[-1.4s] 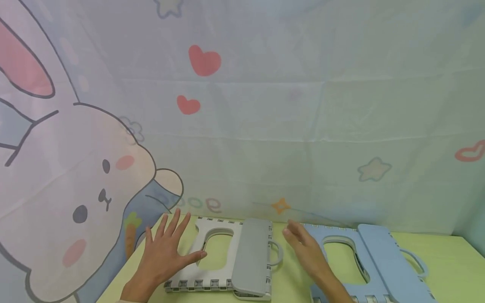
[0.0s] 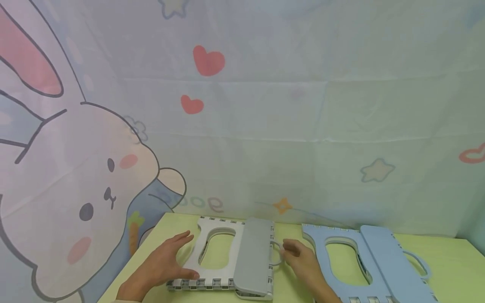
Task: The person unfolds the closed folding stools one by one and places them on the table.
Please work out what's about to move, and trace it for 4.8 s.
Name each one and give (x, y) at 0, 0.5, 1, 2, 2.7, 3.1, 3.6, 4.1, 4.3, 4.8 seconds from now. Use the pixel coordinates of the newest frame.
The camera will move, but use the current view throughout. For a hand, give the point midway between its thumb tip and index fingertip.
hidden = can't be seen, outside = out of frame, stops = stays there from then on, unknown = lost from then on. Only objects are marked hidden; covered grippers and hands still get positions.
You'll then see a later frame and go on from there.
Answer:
grey and white folding stool: (232, 256) (232, 256) (232, 256) (232, 256) (233, 249) (234, 246) (235, 242) (237, 239) stops
left hand: (198, 249) (196, 258) (197, 261) (196, 265) (196, 263) (198, 263) (200, 262) (203, 260) (204, 261) (209, 262)
right hand: (279, 239) (278, 242) (278, 243) (278, 242) (278, 230) (278, 222) (276, 214) (276, 207) (276, 205) (275, 201)

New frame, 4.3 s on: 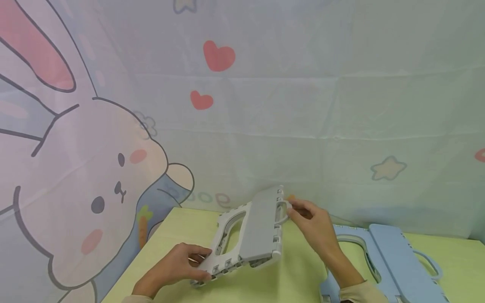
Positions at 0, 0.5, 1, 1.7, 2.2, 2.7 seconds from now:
left hand: (211, 256) (216, 256) (217, 256) (222, 256) (225, 256) (229, 256)
right hand: (283, 202) (283, 197) (279, 194) (276, 187) (276, 183) (273, 180)

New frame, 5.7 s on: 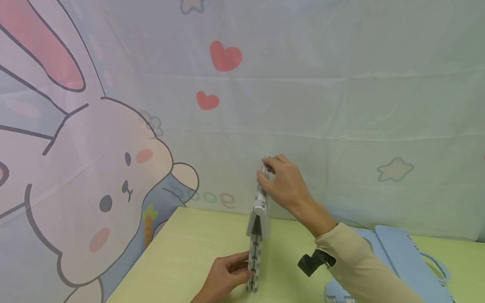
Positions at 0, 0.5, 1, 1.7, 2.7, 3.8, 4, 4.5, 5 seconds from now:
right hand: (257, 166) (256, 165) (258, 165) (274, 188) (264, 248) (255, 253) (255, 254) (258, 255) (261, 255)

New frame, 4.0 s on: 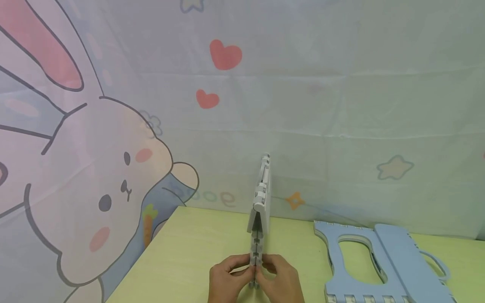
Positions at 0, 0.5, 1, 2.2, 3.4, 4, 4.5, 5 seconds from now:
left hand: (253, 253) (253, 253) (251, 254) (244, 254) (237, 253) (234, 253) stops
right hand: (254, 256) (257, 257) (260, 257) (265, 257) (270, 258) (272, 258) stops

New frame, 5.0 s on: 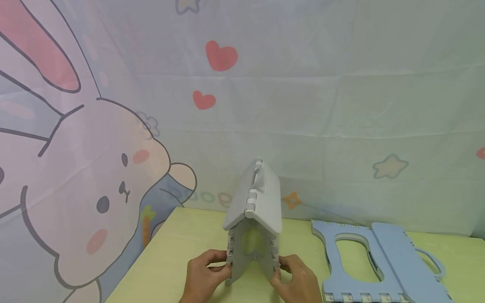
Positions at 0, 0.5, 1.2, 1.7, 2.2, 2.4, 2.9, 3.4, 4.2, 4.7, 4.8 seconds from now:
left hand: (231, 253) (228, 254) (226, 254) (224, 254) (222, 254) (221, 254) (220, 253) stops

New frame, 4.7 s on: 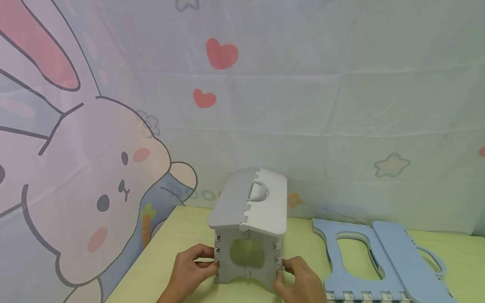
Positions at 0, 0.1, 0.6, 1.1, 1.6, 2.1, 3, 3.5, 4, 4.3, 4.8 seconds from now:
left hand: (218, 253) (218, 253) (218, 253) (217, 253) (217, 254) (216, 248) (206, 215) (211, 212) stops
right hand: (277, 262) (277, 262) (277, 262) (278, 263) (276, 263) (276, 261) (284, 222) (281, 217) stops

